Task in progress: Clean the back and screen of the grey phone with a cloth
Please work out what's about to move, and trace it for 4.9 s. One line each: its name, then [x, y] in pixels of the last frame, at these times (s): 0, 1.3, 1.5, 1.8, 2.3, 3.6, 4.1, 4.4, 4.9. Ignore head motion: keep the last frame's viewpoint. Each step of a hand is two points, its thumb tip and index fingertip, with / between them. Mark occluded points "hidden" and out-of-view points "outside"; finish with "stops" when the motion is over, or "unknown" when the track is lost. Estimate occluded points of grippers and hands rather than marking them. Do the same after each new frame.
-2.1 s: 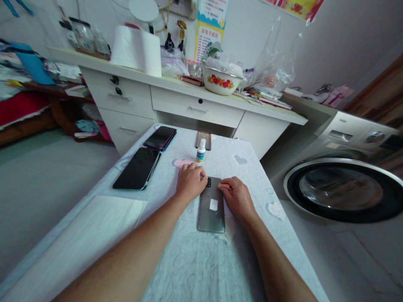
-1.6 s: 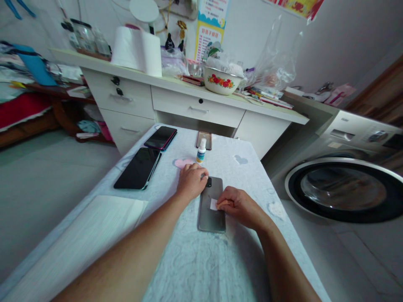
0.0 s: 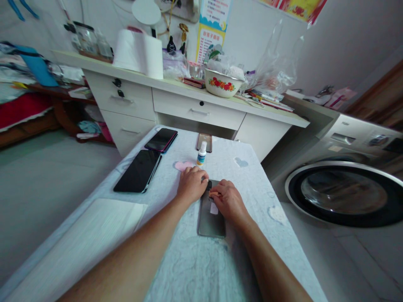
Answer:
small orange cloth: [213, 195] [219, 212] [215, 218] [218, 206] [217, 210] [216, 206] [215, 199] stops
right hand: [213, 194]/[209, 195] [221, 212]/[217, 217] [219, 216]/[216, 221] [222, 207]/[215, 209] [214, 249]/[215, 214] [219, 206]/[213, 210] [217, 200]/[215, 195] [215, 198]/[213, 202] [216, 197]/[216, 202]

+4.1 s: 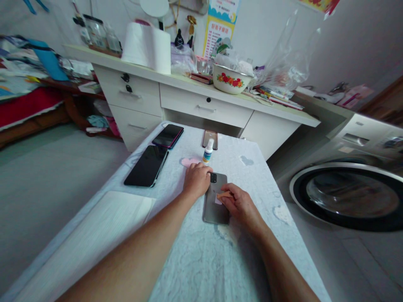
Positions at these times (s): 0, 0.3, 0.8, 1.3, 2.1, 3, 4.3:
small orange cloth: [221, 195] [220, 196] [221, 196] [221, 197] [218, 190] [219, 190] [206, 209]
right hand: [223, 197]/[221, 192] [221, 195]/[219, 199] [222, 194]/[222, 199] [223, 198]/[219, 202] [219, 189]/[214, 190] [221, 188]/[215, 188] [213, 209]/[204, 218]

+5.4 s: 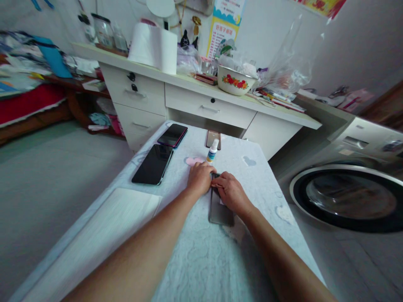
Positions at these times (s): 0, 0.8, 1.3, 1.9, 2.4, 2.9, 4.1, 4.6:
small orange cloth: [215, 185] [214, 219] [215, 219] [218, 198] [216, 188] [210, 213] [219, 193] [218, 202]
right hand: [218, 185]/[210, 187] [221, 218]/[215, 225] [221, 221]/[217, 229] [220, 197]/[214, 202] [218, 188]/[212, 191] [217, 212]/[210, 222] [222, 193]/[215, 193] [224, 204]/[214, 206]

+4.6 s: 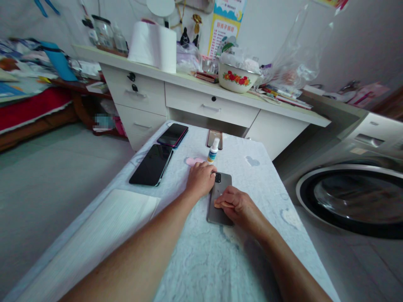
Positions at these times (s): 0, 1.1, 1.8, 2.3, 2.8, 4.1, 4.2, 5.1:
small orange cloth: [219, 205] [226, 201] [222, 197] [228, 186] [223, 187] [230, 209] [230, 205] [232, 201]
right hand: [225, 207]/[215, 208] [229, 203]/[222, 204] [225, 198]/[217, 197] [231, 187]/[223, 186] [225, 188]/[217, 189] [231, 210]/[228, 212] [230, 206]/[227, 208] [232, 202]/[230, 203]

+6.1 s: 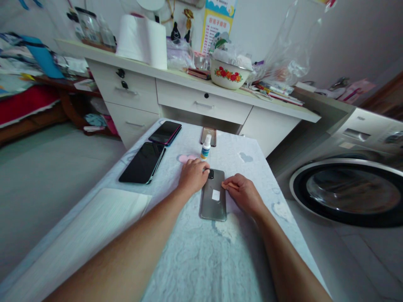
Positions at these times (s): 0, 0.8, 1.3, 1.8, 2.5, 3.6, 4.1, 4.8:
small orange cloth: [225, 185] [226, 197] [225, 215] [219, 193] [215, 199] [214, 216] [204, 218] [206, 219]
right hand: [226, 185]/[223, 185] [227, 198]/[227, 201] [229, 219]/[227, 222] [220, 194]/[215, 196] [218, 199]/[211, 202] [218, 216]/[212, 224] [212, 219]/[207, 229] [213, 221]/[209, 229]

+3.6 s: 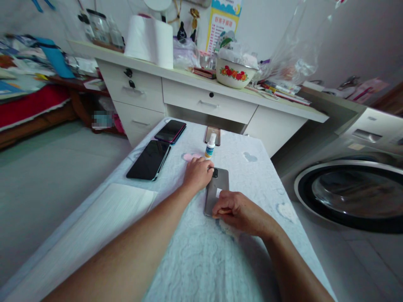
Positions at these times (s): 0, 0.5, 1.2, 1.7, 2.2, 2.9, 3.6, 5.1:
small orange cloth: [218, 214] [209, 215] [210, 217] [223, 222] [235, 219] [223, 221] [215, 221] [209, 221]
right hand: [222, 214]/[216, 222] [216, 217]/[212, 226] [217, 219]/[213, 226] [231, 223]/[227, 230] [237, 223]/[232, 229] [226, 220]/[220, 223] [217, 222]/[214, 229] [211, 219]/[210, 227]

